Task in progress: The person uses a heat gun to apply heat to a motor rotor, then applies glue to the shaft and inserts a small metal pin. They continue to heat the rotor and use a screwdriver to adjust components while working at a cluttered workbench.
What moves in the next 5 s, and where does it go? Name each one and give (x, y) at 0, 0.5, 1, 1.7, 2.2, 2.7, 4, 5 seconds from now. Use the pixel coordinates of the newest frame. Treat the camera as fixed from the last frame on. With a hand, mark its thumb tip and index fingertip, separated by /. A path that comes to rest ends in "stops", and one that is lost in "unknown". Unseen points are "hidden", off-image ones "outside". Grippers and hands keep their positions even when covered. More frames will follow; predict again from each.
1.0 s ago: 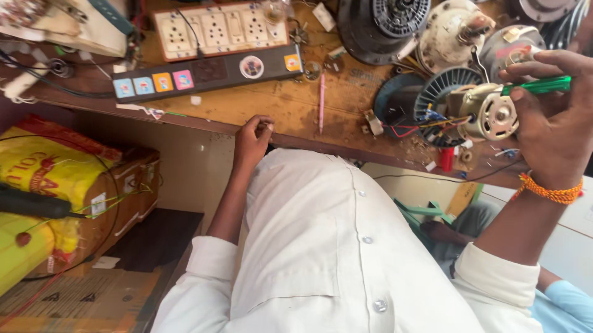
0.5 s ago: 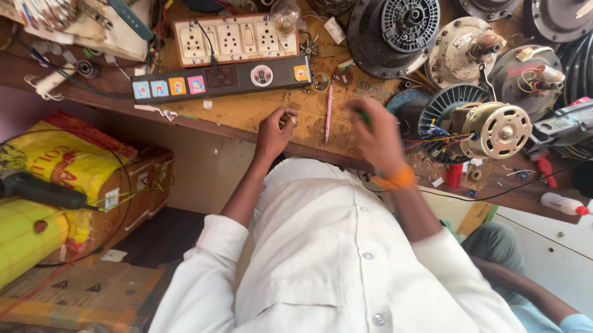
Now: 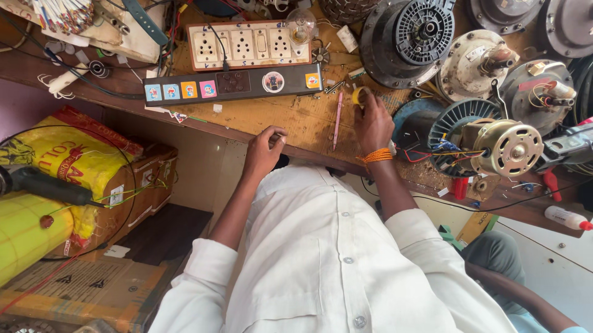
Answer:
green-handled screwdriver: (365, 121) (360, 111) (355, 101) (566, 242) outside outside (560, 221) (558, 188)
small yellow tape roll: (359, 96) hidden hidden (371, 89) stops
small metal screw: (280, 138) (286, 139) hidden hidden (427, 150) (427, 201) (499, 198) hidden
left hand: (284, 138)/(285, 134) (291, 139)/(291, 134) (316, 127)/(315, 120) (350, 112)/(351, 105) (428, 146)/(427, 144) (427, 196)/(426, 193) (502, 200)/(495, 192) (514, 196)/(496, 171)
right hand: (356, 104)/(364, 90) (339, 95)/(337, 90) (347, 103)/(349, 88) (558, 217)/(579, 212) outside outside (545, 219)/(546, 206) outside/(584, 167)

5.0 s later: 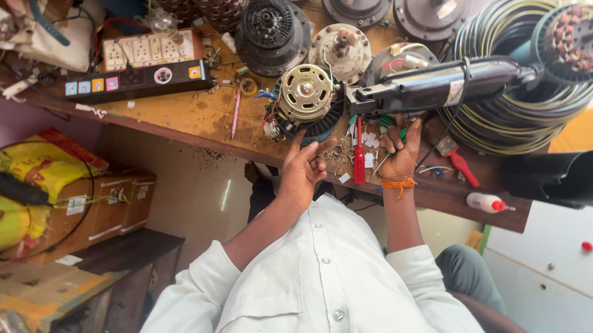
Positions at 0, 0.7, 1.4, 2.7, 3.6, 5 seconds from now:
green-handled screwdriver: (396, 143) (398, 149) (399, 154) hidden (318, 181) (280, 83)
left hand: (311, 145)/(306, 127) (312, 142)/(308, 117) (304, 148)/(315, 130) (258, 160)/(289, 148) (291, 145)/(295, 137) (296, 109)/(299, 104)
right hand: (421, 122)/(412, 117) (416, 129)/(410, 127) (407, 122)/(402, 124) (281, 183)/(279, 177) (317, 167)/(312, 159) (280, 84)/(274, 74)

